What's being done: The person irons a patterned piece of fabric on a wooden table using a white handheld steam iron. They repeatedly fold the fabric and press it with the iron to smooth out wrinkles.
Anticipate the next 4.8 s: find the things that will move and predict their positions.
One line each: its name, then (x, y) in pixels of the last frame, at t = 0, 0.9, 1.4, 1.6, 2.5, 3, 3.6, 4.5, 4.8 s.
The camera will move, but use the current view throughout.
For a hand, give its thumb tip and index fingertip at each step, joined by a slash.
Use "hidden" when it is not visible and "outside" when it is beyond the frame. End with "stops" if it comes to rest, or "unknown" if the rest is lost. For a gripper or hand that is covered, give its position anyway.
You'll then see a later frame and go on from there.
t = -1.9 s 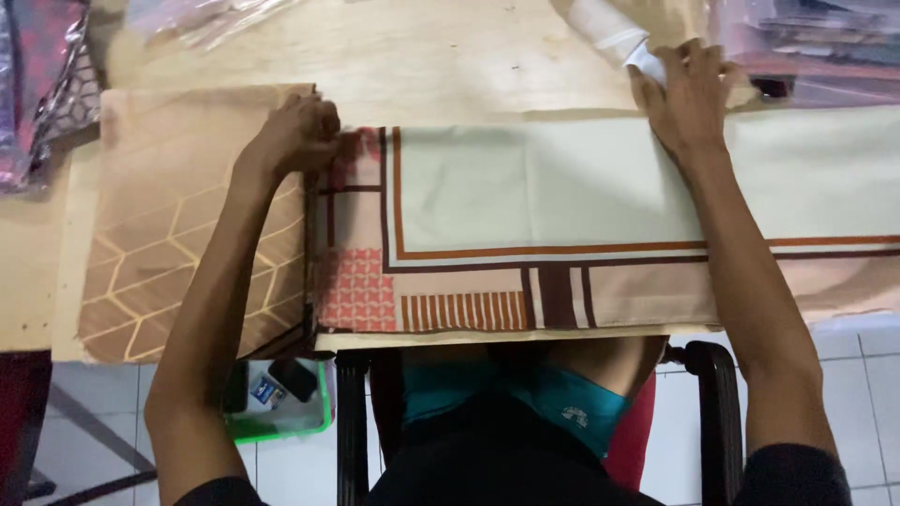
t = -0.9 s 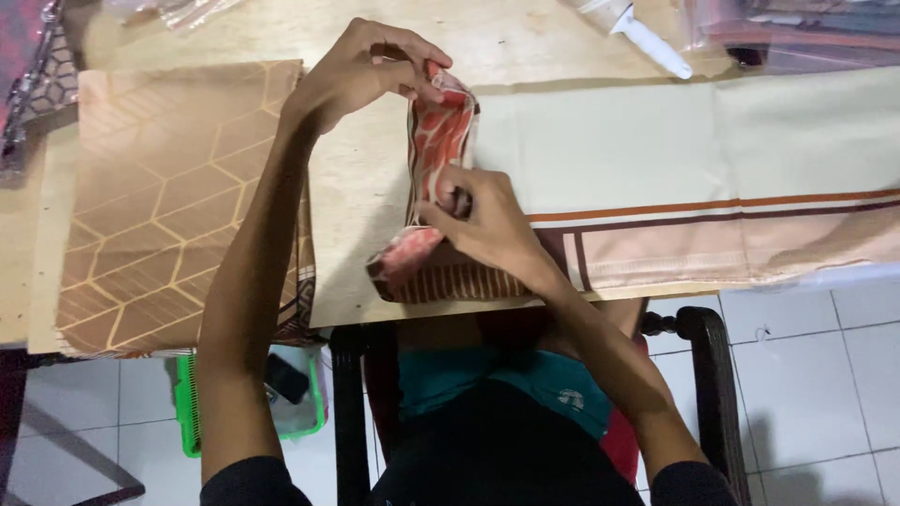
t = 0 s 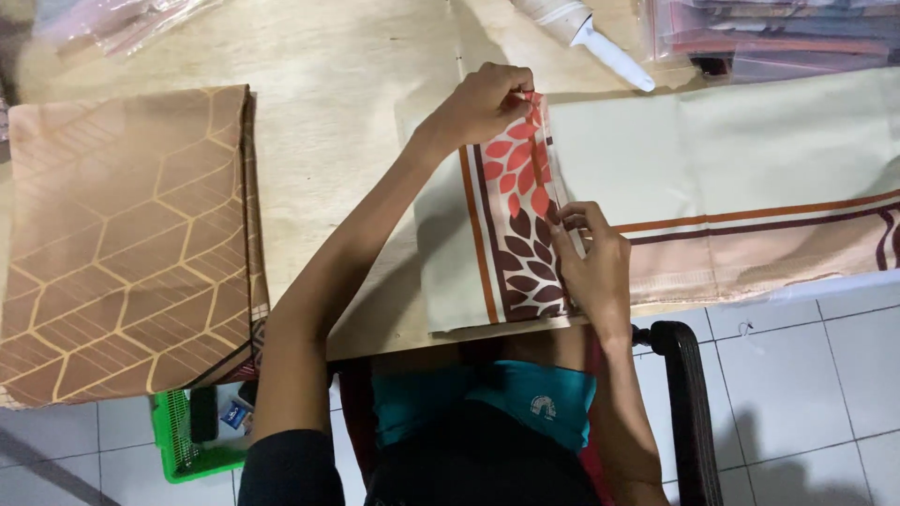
cream fabric with leaf-patterned striped border: (619, 201) (630, 196) (634, 196) (637, 196) (636, 200) (641, 198) (628, 208) (642, 208) (644, 211)
white lint roller: (579, 28) (579, 28) (579, 28) (579, 28) (582, 16) (480, 113) (517, 92) (611, 190) (597, 195)
left hand: (527, 104)/(511, 108) (562, 109)/(550, 112) (570, 106)/(560, 109) (570, 108)/(561, 111) (525, 304)/(540, 242) (526, 334)/(546, 283) (502, 306)/(510, 297) (501, 311)/(510, 297) (578, 318)/(579, 277)
right hand: (556, 229)/(559, 217) (586, 232)/(592, 227) (596, 228)/(601, 228) (596, 227)/(601, 227) (606, 51)/(609, 31) (524, 137)/(519, 118) (536, 119)/(547, 112) (619, 232)/(616, 240) (579, 255)/(598, 261)

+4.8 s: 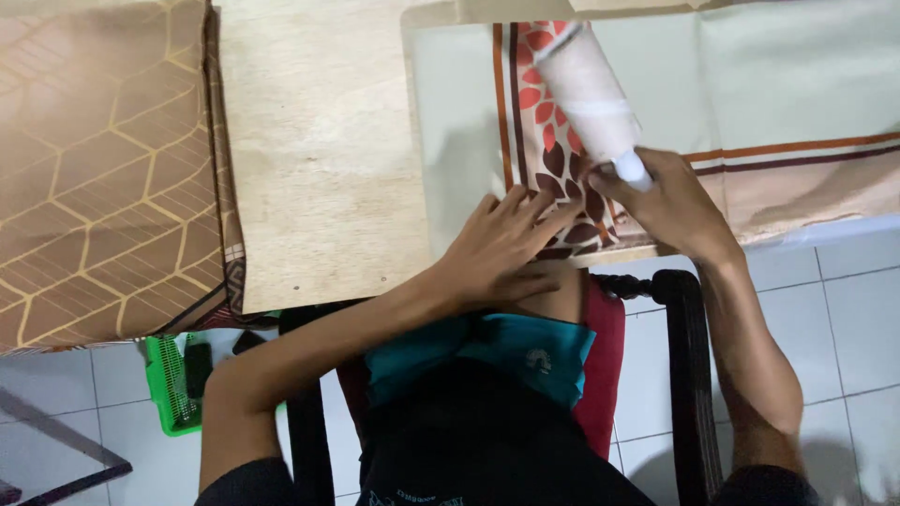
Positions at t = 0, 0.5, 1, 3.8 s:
cream fabric with leaf-patterned striped border: (655, 129) (664, 145) (656, 141) (594, 139)
white lint roller: (602, 119) (558, 66) (588, 94) hidden
left hand: (577, 254)/(579, 206) (541, 187)/(532, 140) (363, 155)/(357, 142) (496, 205)/(527, 182)
right hand: (580, 185)/(601, 193) (533, 113)/(528, 126) (545, 148)/(544, 144) (433, 8)/(484, 12)

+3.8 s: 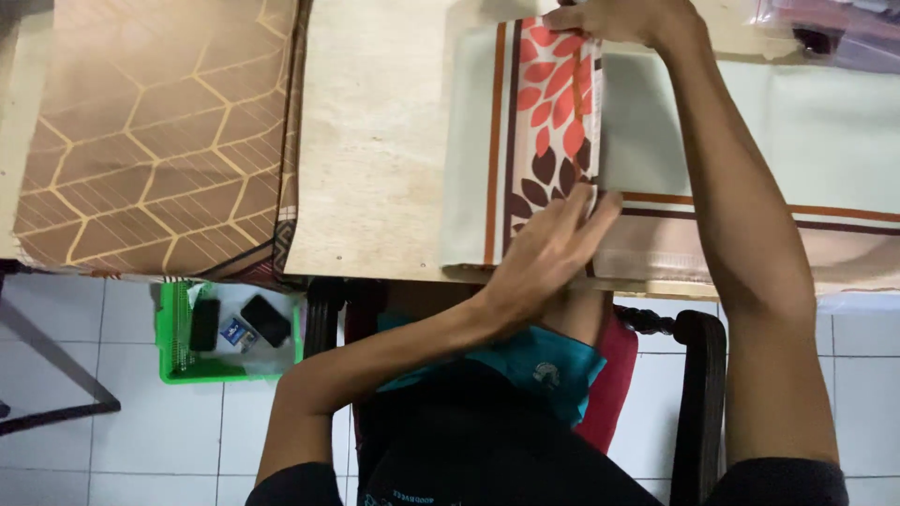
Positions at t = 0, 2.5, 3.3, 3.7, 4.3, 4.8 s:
cream fabric with leaf-patterned striped border: (682, 169) (702, 172) stops
white lint roller: hidden hidden (670, 10) (702, 33) (631, 59) (645, 76)
left hand: (573, 214)/(612, 198) (471, 259)/(487, 251) (473, 259)/(492, 251) (492, 261)/(495, 249) (486, 248)/(496, 251) (478, 254)/(494, 248)

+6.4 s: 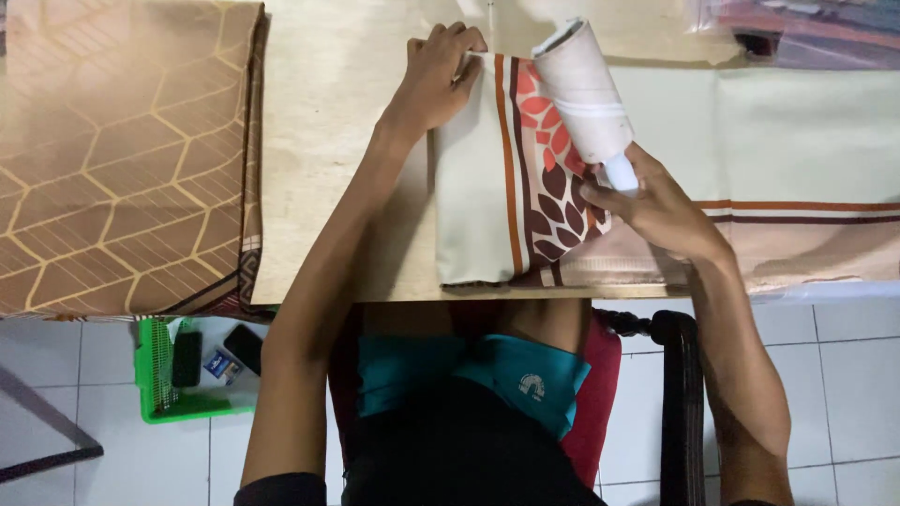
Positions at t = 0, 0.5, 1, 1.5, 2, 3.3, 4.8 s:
cream fabric with leaf-patterned striped border: (667, 176) (656, 170) (662, 173) (656, 174) (656, 169) (663, 170) (644, 163)
white lint roller: (598, 124) (582, 174) (630, 145) (569, 17) (564, 5) (536, 32) (496, 69)
left hand: (473, 61)/(482, 57) (465, 56)/(480, 54) (469, 59)/(484, 52) (466, 57)/(485, 48) (464, 59)/(487, 48) (529, 290)/(538, 269) (514, 147)/(536, 126)
right hand: (584, 190)/(580, 162) (585, 236)/(593, 219) (621, 198)/(633, 195) (573, 76)/(582, 66) (586, 63)/(582, 54) (553, 75)/(567, 59) (529, 103)/(532, 89)

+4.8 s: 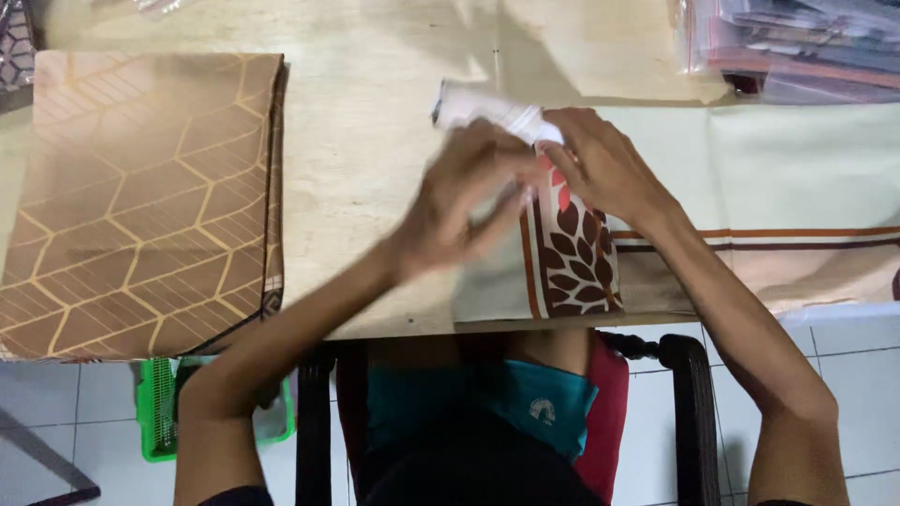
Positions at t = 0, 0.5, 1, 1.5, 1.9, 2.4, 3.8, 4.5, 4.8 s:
cream fabric with leaf-patterned striped border: (661, 211) (667, 216) (673, 217) (686, 211) (694, 205) (695, 208) (673, 202) (676, 189) (678, 181)
white lint roller: (509, 118) (513, 326) (544, 341) (648, 225) (637, 227) (630, 238) (561, 130) (521, 37) (427, 74)
left hand: (537, 196)/(559, 178) (521, 172)/(541, 150) (537, 176)/(570, 149) (571, 132)/(577, 132) (527, 139)/(534, 142) (580, 125)/(592, 116) (539, 182)/(523, 118) (480, 121)/(454, 89) (452, 101)/(440, 88)
right hand: (541, 148)/(543, 135) (567, 318)/(540, 304) (580, 362)/(581, 331) (619, 275)/(627, 267) (611, 278)/(620, 278) (615, 285)/(625, 301) (560, 177)/(572, 160) (539, 94)/(542, 79) (461, 118)/(454, 92)

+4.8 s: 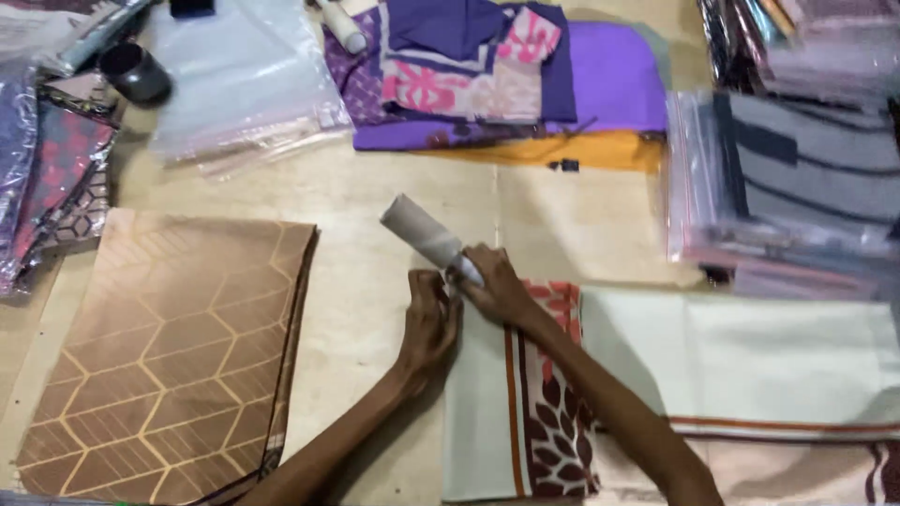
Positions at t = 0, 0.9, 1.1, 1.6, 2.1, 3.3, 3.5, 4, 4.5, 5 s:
cream fabric with leaf-patterned striped border: (647, 394) (623, 395) (627, 437) (618, 450) (557, 433) (560, 422) stops
white lint roller: (439, 246) (412, 214) (411, 239) (401, 240) (339, 250) (449, 311) (457, 317) (491, 381) (498, 319) (480, 354)
left hand: (454, 296)/(445, 289) (456, 350)/(427, 345) (438, 397)/(428, 388) (450, 449)/(441, 451) (386, 442)/(376, 452) (465, 499)/(472, 486) (466, 504)/(473, 497) (521, 500)/(530, 466) outside/(535, 468) outside/(533, 466)
right hand: (465, 284)/(460, 262) (449, 267)/(440, 262) (450, 283)/(437, 282) (440, 281)/(427, 283) (389, 285)/(388, 280) (475, 334)/(475, 310) (480, 336)/(483, 319) (523, 389)/(526, 372) (528, 338)/(527, 322) (521, 365)/(521, 353)

